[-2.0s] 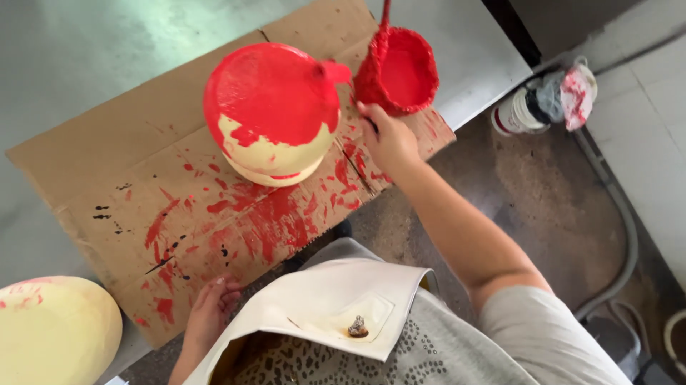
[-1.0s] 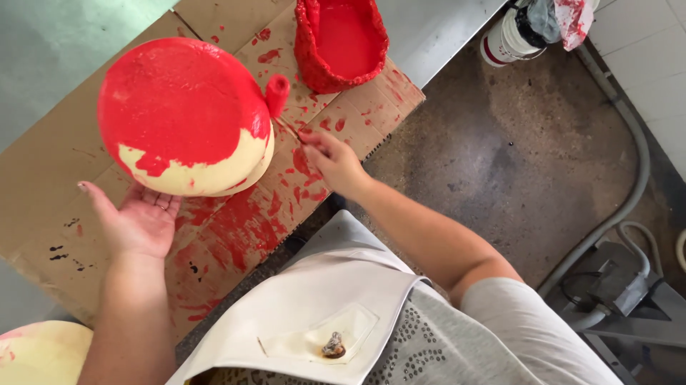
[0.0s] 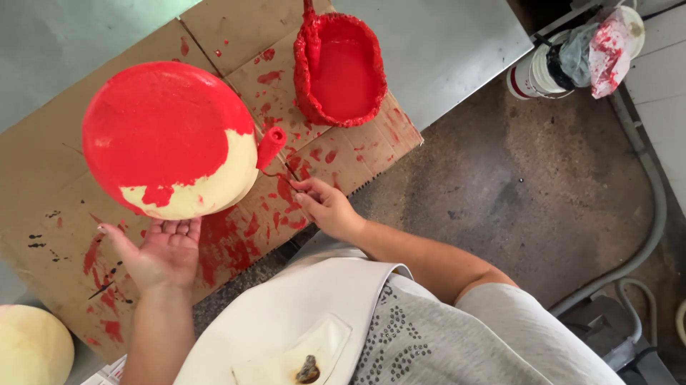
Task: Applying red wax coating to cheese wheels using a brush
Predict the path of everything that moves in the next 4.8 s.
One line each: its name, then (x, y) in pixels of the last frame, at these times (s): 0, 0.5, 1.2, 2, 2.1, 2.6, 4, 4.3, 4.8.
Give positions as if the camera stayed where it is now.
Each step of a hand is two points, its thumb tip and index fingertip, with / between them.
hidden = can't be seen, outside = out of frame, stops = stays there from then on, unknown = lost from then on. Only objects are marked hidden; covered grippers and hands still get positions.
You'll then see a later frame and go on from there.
small red paint roller: (271, 153) (266, 157) (246, 162) (230, 125) (247, 167) (239, 120) (235, 218) (161, 226) (239, 217)
left hand: (102, 227)/(163, 195) (117, 253)/(166, 236) (57, 289)/(107, 277) (50, 292)/(99, 280) (51, 292)/(97, 280) (90, 280)/(124, 268) (104, 331)/(128, 314) (135, 327)/(157, 308) (181, 328)/(198, 308)
right hand: (299, 197)/(291, 189) (307, 198)/(300, 181) (286, 212)/(283, 195) (263, 184)/(270, 179) (273, 226)/(276, 217) (266, 180)/(277, 156) (257, 239)/(274, 261) (199, 238)/(219, 256) (270, 214)/(295, 230)

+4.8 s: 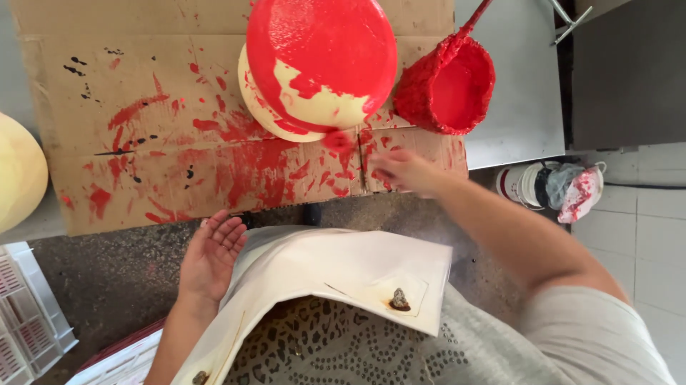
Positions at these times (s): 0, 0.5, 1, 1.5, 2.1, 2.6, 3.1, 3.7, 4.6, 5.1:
small red paint roller: (341, 143) (378, 131) (390, 116) (329, 148) (381, 129) (337, 145) (396, 103) (280, 46) (322, 122) (351, 128)
left hand: (204, 222)/(224, 213) (234, 238)/(249, 226) (244, 240)/(258, 228) (264, 237)/(271, 226) (255, 246)/(263, 236) (257, 241)/(261, 231) (256, 222)/(259, 215) (219, 225)/(228, 217) (181, 206)/(194, 201) (168, 194)/(184, 191)
right hand: (370, 154)/(386, 179) (410, 139)/(425, 163) (403, 141)/(408, 165) (358, 164)/(376, 187) (414, 157)/(423, 176) (378, 166)/(383, 185) (444, 148)/(430, 137) (350, 79)/(338, 65) (390, 152)/(365, 138) (399, 169)/(389, 156)

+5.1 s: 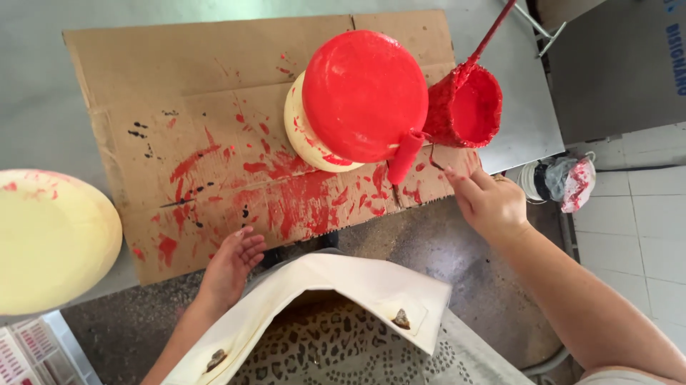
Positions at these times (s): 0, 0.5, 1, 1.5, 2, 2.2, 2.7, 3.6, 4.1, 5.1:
small red paint roller: (409, 157) (341, 131) (379, 112) (409, 123) (435, 88) (429, 74) (327, 60) (389, 80) (362, 37) (301, 114)
left hand: (240, 234)/(250, 230) (242, 223)/(252, 217) (234, 226)/(246, 223) (228, 231)/(239, 229) (234, 228)/(246, 226) (238, 222)/(252, 219) (246, 223)/(259, 217) (247, 222)/(257, 216) (234, 236)/(246, 231) (212, 257)/(225, 251)
right hand: (457, 187)/(447, 177) (395, 160)/(384, 146) (415, 155)/(414, 145) (423, 175)/(424, 169) (446, 136)/(442, 131) (450, 119)/(446, 122) (407, 89)/(371, 65) (449, 108)/(430, 93) (423, 76)/(406, 59) (329, 161)/(319, 178)

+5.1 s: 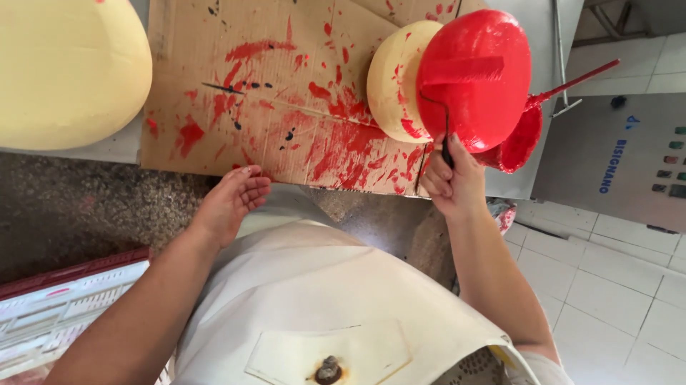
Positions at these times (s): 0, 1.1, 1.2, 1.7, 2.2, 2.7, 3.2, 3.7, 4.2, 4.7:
red-coated cheese wheel: (474, 80) (474, 80) (474, 80) (474, 80) (474, 80) (474, 80) (474, 80) (474, 80) (474, 80) (486, 86)
small red paint roller: (459, 75) (420, 110) (424, 86) (458, 155) (528, 121) (544, 84) (498, 140) (518, 112) (531, 130) (541, 114)
left hand: (248, 170)/(257, 168) (267, 181)/(273, 178) (275, 179)/(282, 177) (326, 188)/(326, 187) (332, 207)/(332, 201) (354, 210)/(350, 205) (337, 204)/(332, 202) (362, 162)/(353, 153) outside/(447, 12) outside/(474, 18)
right hand: (453, 135)/(439, 147) (411, 159)/(412, 151) (413, 148)/(411, 139) (465, 190)/(457, 187) (520, 168)/(515, 155) (533, 132)/(533, 113) (490, 185)/(484, 171) (505, 157)/(496, 148) (504, 168)/(496, 164) (507, 144)/(503, 140)

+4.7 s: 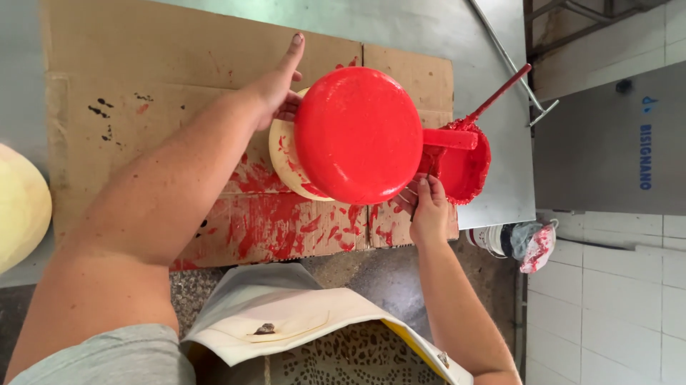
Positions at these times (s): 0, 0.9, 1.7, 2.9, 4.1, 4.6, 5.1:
red-coated cheese wheel: (358, 135) (340, 159) (351, 153) (351, 153) (351, 153) (350, 157) (350, 175)
small red paint roller: (447, 142) (443, 54) (312, 224) (507, 221) (469, 196) (459, 196) hidden
left hand: (296, 36)/(308, 83) (211, 187)/(256, 177) (186, 238)/(207, 234) (212, 229)/(231, 228) (267, 185)/(302, 191) (269, 187)/(297, 174) (250, 193)/(289, 173)
right hand: (423, 181)/(418, 178) (484, 116)/(464, 114) (331, 253)/(330, 283) (490, 261)/(476, 262) (472, 189)/(456, 175) (410, 85)/(372, 119) (416, 109)/(371, 138)

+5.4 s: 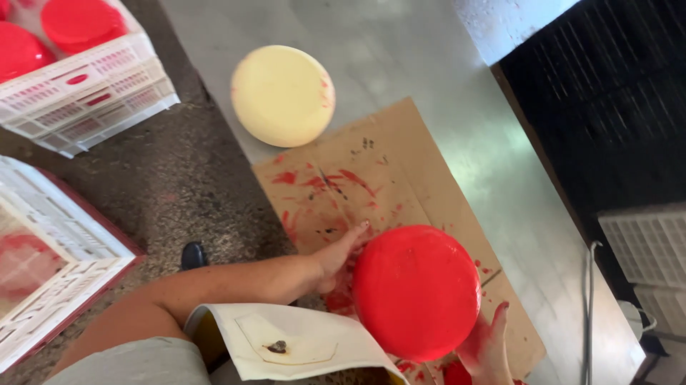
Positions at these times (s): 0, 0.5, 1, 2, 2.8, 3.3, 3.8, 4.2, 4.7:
red-coated cheese wheel: (416, 292) (199, 129) (7, 7) outside outside outside stops
left hand: (364, 221)/(381, 245) (102, 93)/(145, 102) outside outside outside outside/(24, 1) outside outside outside
right hand: (507, 305)/(456, 288) (279, 91)/(250, 105) outside outside outside outside outside outside outside

